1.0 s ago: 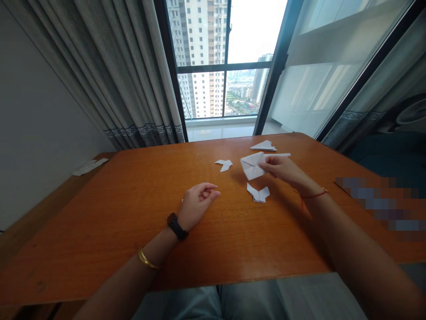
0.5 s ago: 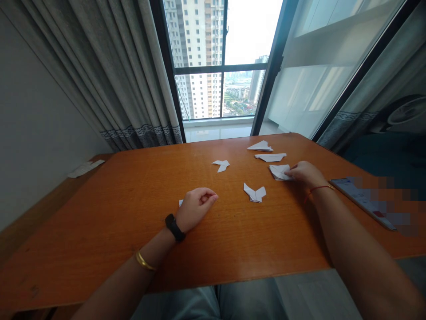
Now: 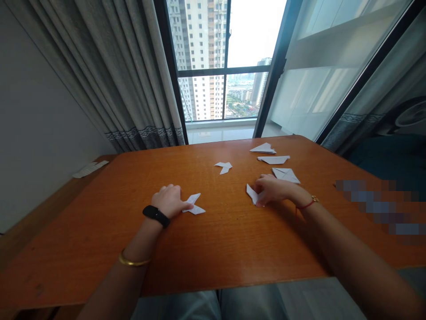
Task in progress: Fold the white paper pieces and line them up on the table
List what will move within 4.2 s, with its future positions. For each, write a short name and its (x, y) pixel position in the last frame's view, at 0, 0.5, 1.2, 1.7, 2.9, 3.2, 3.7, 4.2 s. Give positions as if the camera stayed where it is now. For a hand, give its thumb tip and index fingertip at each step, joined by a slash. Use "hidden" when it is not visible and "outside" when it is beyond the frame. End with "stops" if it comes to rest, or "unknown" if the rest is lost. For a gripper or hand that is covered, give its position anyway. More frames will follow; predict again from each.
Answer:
white paper butterfly: (254, 195) (233, 193) (215, 195) (209, 191) (219, 199) (218, 198) (220, 200) hidden
white paper butterfly: (193, 205) (208, 200) hidden hidden hidden hidden hidden hidden
small white paper butterfly: (224, 167) (224, 167) (224, 167) (224, 179) (220, 199) (219, 198) (221, 199) hidden
left hand: (193, 204)/(182, 198) (211, 200)/(204, 204) (218, 192)/(216, 193) (213, 188)/(210, 188) (216, 205)/(216, 197) (216, 203)/(214, 195) (222, 205)/(214, 194) (227, 210)/(221, 192)
right hand: (260, 205)/(260, 195) (237, 194)/(235, 191) (226, 183)/(225, 182) (225, 180)/(228, 179) (221, 202)/(222, 203) (222, 200)/(221, 199) (222, 202)/(223, 193) unknown

